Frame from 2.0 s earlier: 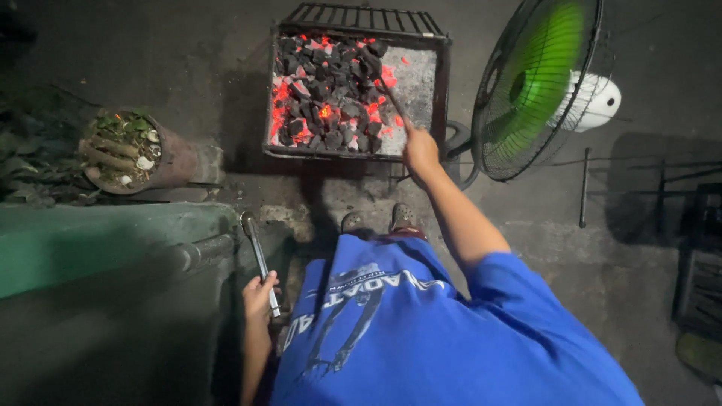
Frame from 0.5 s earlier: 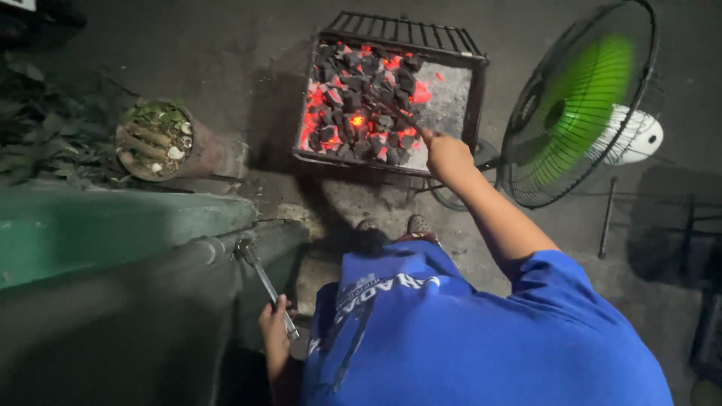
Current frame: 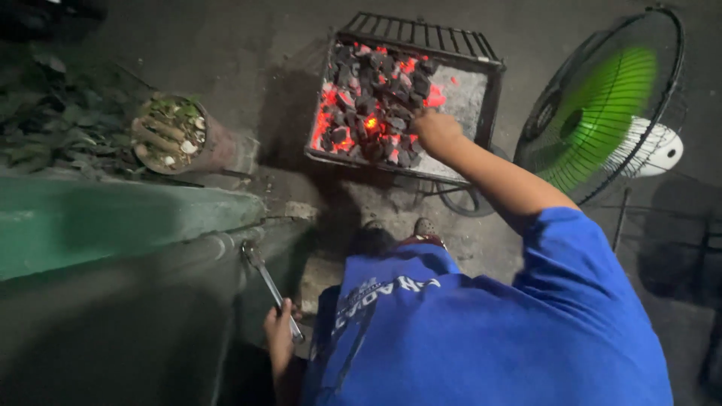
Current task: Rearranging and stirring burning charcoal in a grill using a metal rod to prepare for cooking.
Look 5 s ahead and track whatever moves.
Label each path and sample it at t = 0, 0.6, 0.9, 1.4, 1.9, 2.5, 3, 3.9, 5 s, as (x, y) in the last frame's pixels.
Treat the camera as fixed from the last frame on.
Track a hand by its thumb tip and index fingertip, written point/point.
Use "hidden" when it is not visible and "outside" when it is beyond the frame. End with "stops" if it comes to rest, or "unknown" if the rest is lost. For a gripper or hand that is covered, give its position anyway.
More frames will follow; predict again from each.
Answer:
silver metal tongs: (273, 290) (271, 290) (272, 289) (269, 290) (270, 279) (269, 277) (270, 273) (272, 271) (270, 286)
dark rod-like charcoal tongs: (400, 109) (383, 83) (402, 73) (428, 98) (449, 126) (443, 154) (443, 155) (435, 152) (449, 156)
left hand: (287, 299)/(290, 304) (284, 299)/(288, 303) (285, 297)/(288, 301) (281, 297)/(287, 303) (282, 285)/(283, 287) (281, 286)/(283, 291) (282, 280)/(283, 285) (284, 278)/(286, 285) (282, 293)/(286, 296)
right hand: (421, 130)/(417, 128) (405, 108)/(402, 110) (420, 107)/(421, 99) (446, 128)/(441, 113) (466, 158)/(450, 138) (466, 185)/(446, 155) (457, 178)/(450, 161) (449, 184)/(436, 157) (455, 182)/(450, 161)

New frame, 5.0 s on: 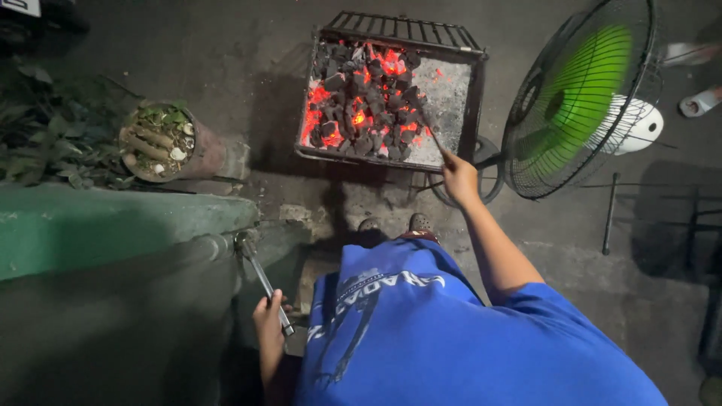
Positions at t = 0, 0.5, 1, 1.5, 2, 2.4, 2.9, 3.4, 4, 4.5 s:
silver metal tongs: (265, 283) (285, 261) (306, 261) (364, 291) (377, 291) (383, 287) (369, 290) (352, 284) (294, 262) (279, 251)
dark rod-like charcoal tongs: (437, 142) (449, 154) (449, 154) (449, 154) (449, 154) (449, 154) (449, 154) (449, 154) (461, 142) (412, 171)
standing fan with green blades: (575, 104) (575, 104) (575, 104) (584, 93) (590, 95) (630, 80) (632, 82) (621, 87) stops
left hand: (278, 290)/(282, 293) (302, 261)/(290, 268) (319, 265)/(317, 276) (376, 293)/(377, 295) (390, 289)/(387, 295) (394, 289)/(401, 293) (383, 291)/(388, 294) (365, 288)/(367, 289) (305, 272)/(302, 276) (288, 260)/(287, 265)
right hand: (444, 168)/(437, 148) (490, 217)/(493, 215) (703, 114)/(708, 93) (659, 88)/(668, 62) (667, 84)/(672, 64) outside outside (556, 205)/(552, 211) (467, 178)/(467, 180) (439, 184)/(429, 166)

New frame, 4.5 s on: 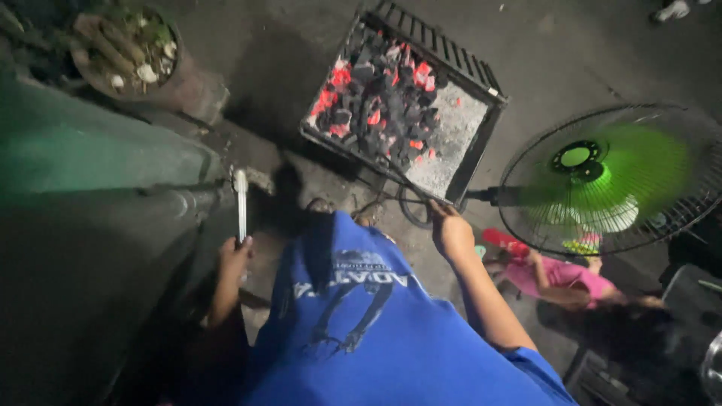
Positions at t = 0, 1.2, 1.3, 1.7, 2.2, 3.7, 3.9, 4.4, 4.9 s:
dark rod-like charcoal tongs: (413, 188) (419, 192) (409, 182) (425, 190) (377, 150) (407, 172) (440, 184) (408, 175) (409, 194)
left hand: (250, 233)/(246, 237) (254, 230)/(238, 230) (253, 229)/(242, 229) (244, 234)/(232, 233) (249, 231)/(247, 235) (248, 218)/(244, 220) (247, 221)/(245, 223) stops
right hand: (432, 209)/(429, 189) (455, 219)/(452, 221) (442, 210)/(440, 211) (443, 213)/(442, 213) (400, 176)/(389, 163) (422, 211)/(413, 185) (448, 220)/(437, 196) (422, 211)/(411, 185) (408, 224)/(413, 211)

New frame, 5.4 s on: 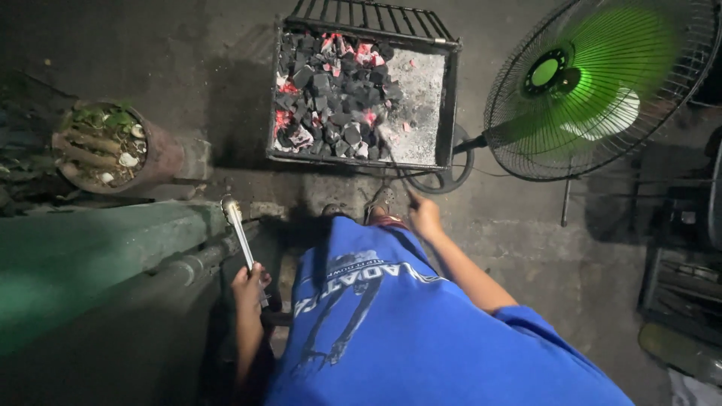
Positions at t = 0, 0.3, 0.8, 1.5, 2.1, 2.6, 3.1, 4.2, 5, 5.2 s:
silver metal tongs: (246, 250) (250, 252) (247, 257) (248, 265) (255, 255) (254, 256) (248, 268) (241, 271) (236, 269) (235, 265)
dark rod-like charcoal tongs: (398, 170) (396, 169) (398, 172) (399, 123) (412, 117) (374, 98) (348, 89) (365, 80) (428, 87) (419, 88)
left hand: (259, 260)/(258, 261) (261, 260)/(261, 261) (258, 266)/(258, 268) (259, 275)/(263, 279) (268, 260)/(269, 268) (269, 269)/(270, 272) (266, 279)/(265, 283) (265, 282)/(267, 288) (254, 282)/(260, 283) (252, 278)/(256, 278)
right hand: (411, 210)/(412, 196) (413, 210)/(408, 188) (430, 188)/(424, 177) (424, 140)/(424, 143) (438, 137)/(439, 138) (400, 122)/(389, 105) (369, 122)/(367, 112) (391, 101)/(385, 95) (470, 118)/(453, 109) (458, 120)/(456, 122)

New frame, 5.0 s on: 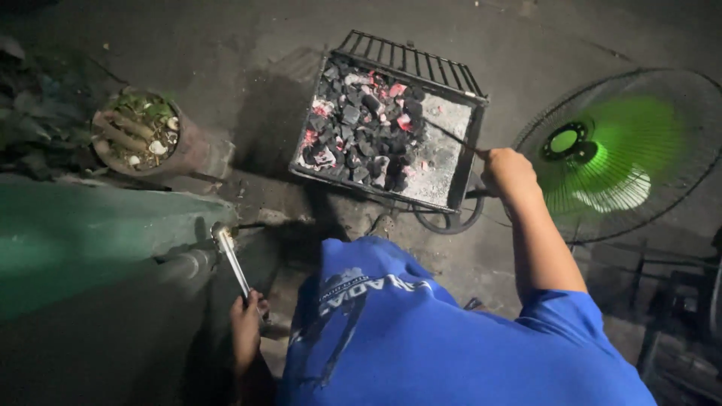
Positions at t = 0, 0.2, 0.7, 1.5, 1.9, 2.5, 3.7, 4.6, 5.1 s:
silver metal tongs: (239, 274) (239, 270) (243, 266) (243, 268) (242, 257) (246, 256) (244, 260) (244, 266) (241, 271)
dark rod-like charcoal tongs: (456, 138) (446, 136) (437, 137) (454, 178) (443, 162) (407, 166) (439, 194) (402, 188) (384, 164)
left hand: (254, 290)/(258, 293) (252, 286)/(256, 287) (255, 279)/(254, 279) (255, 279)/(256, 279) (253, 270)/(255, 271) (257, 267)/(256, 267) (255, 272)/(255, 271) (256, 279)/(257, 279) (253, 282)/(255, 284)
right hand: (491, 174)/(475, 161) (478, 172)/(475, 173) (460, 177)/(440, 151) (479, 217)/(468, 203) (464, 205)/(449, 179) (426, 206)/(417, 184) (459, 222)/(456, 209) (431, 217)/(428, 217) (418, 197)/(415, 199)

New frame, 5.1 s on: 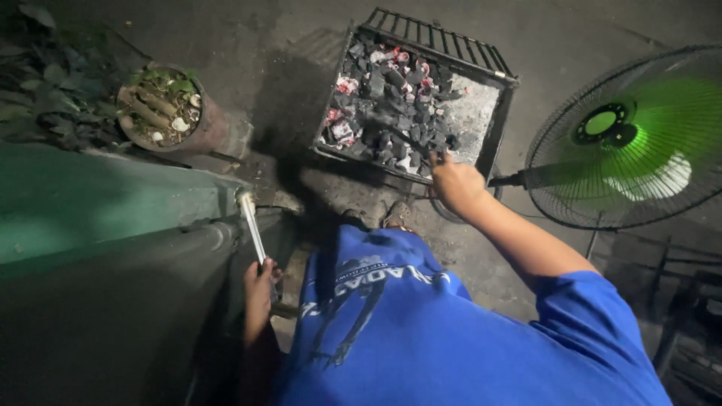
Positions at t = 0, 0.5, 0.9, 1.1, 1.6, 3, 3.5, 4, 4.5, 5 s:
silver metal tongs: (258, 246) (264, 237) (258, 240) (261, 238) (261, 250) (258, 245) (252, 248) (255, 230) (250, 243) (252, 240)
dark rod-like charcoal tongs: (408, 140) (395, 129) (406, 122) (377, 102) (386, 99) (378, 121) (451, 156) (431, 158) (413, 147) (412, 138)
left hand: (270, 257)/(271, 259) (275, 252)/(275, 253) (272, 253)/(270, 253) (275, 256)/(274, 255) (275, 264)/(275, 265) (270, 260)/(272, 258) (263, 260)/(267, 262) (268, 244)/(267, 242) (263, 257)/(266, 256) (265, 256)/(265, 254)
right hand: (442, 175)/(439, 177) (422, 155)/(419, 149) (436, 151)/(434, 153) (398, 120)/(398, 122) (415, 130)/(417, 131) (404, 154)/(404, 148) (468, 188)/(466, 187) (451, 189)/(438, 172) (433, 186)/(423, 159) (434, 179)/(423, 151)

